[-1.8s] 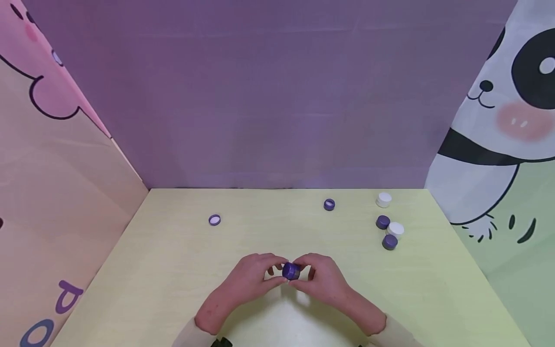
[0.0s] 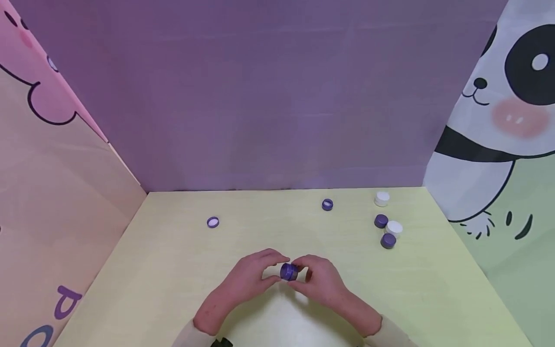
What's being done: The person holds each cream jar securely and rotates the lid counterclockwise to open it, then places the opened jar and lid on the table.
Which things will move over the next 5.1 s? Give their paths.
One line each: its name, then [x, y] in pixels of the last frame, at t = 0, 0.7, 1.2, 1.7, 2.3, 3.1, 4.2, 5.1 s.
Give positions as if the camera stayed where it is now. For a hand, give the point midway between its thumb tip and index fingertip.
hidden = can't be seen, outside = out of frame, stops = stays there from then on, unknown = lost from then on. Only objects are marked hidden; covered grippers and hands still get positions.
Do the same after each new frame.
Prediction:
small purple cream jar base: [293, 273] [292, 273] [292, 273] [292, 275] [292, 272] [294, 266] [303, 257] [308, 258]
purple lid with white liner: [284, 272] [285, 272] [283, 274] [284, 274] [283, 272] [285, 265] [270, 264] [229, 248]
left hand: [278, 268] [279, 270] [279, 272] [280, 272] [277, 271] [283, 263] [266, 266] [228, 248]
right hand: [281, 273] [280, 274] [279, 275] [279, 276] [280, 274] [283, 267] [291, 256] [296, 259]

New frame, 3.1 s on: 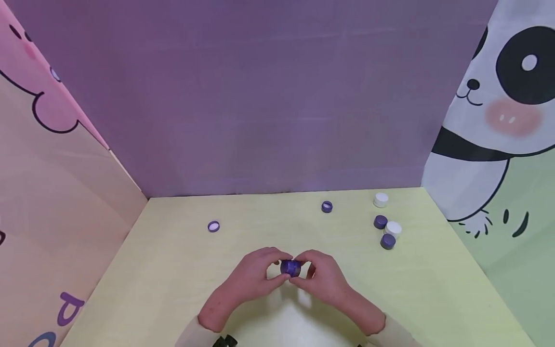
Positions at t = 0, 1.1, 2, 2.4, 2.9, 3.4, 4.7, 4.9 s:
small purple cream jar base: [295, 268] [303, 258] [308, 259] [310, 260] [313, 262] [313, 266] [320, 260] [322, 255]
purple lid with white liner: [285, 267] [271, 267] [229, 251] [216, 246] [199, 239] [197, 231] [204, 229] [204, 229]
left hand: [283, 265] [266, 268] [229, 251] [214, 245] [200, 237] [197, 230] [203, 228] [202, 228]
right hand: [283, 269] [291, 257] [297, 260] [299, 260] [303, 262] [303, 265] [310, 259] [313, 254]

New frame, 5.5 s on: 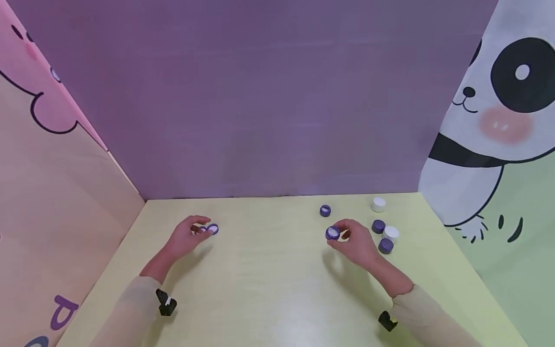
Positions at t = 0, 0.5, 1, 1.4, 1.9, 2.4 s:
small purple cream jar base: [332, 233] [337, 226] [336, 220] [337, 213] stops
left hand: [206, 225] [240, 234] [257, 251] [265, 259] [265, 263] [264, 269]
right hand: [322, 233] [327, 226] [327, 220] [327, 213] stops

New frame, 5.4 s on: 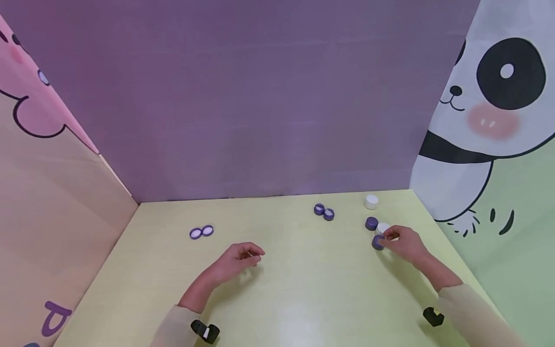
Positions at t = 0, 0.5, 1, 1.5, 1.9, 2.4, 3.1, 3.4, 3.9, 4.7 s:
small purple cream jar with lid: [378, 242] [378, 242] [379, 242] [380, 241] [382, 242] [368, 245] [331, 266] [322, 273] [308, 278] [296, 286]
left hand: [255, 255] [262, 256] [264, 258] [264, 258] [267, 262] [265, 266] [270, 270] [276, 274] [282, 274] [289, 284]
right hand: [371, 238] [374, 246] [370, 247] [370, 244] [371, 245] [357, 247] [322, 269] [313, 276] [299, 280] [289, 288]

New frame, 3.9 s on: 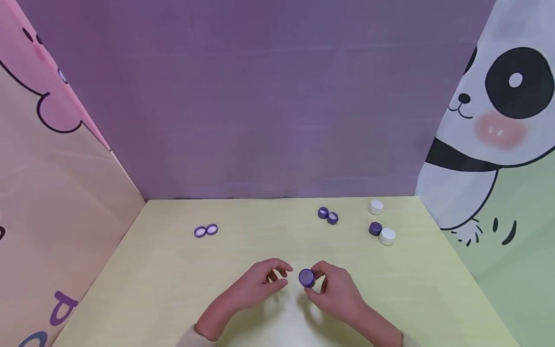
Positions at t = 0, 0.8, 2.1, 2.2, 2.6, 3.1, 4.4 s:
small purple cream jar with lid: [307, 279] [295, 286] [292, 273] [292, 265] [293, 260] [293, 260] [288, 261]
left hand: [282, 274] [289, 284] [285, 271] [286, 266] [282, 257] [285, 256] [280, 261]
right hand: [299, 281] [288, 287] [283, 272] [285, 269] [285, 262] [285, 261] [281, 263]

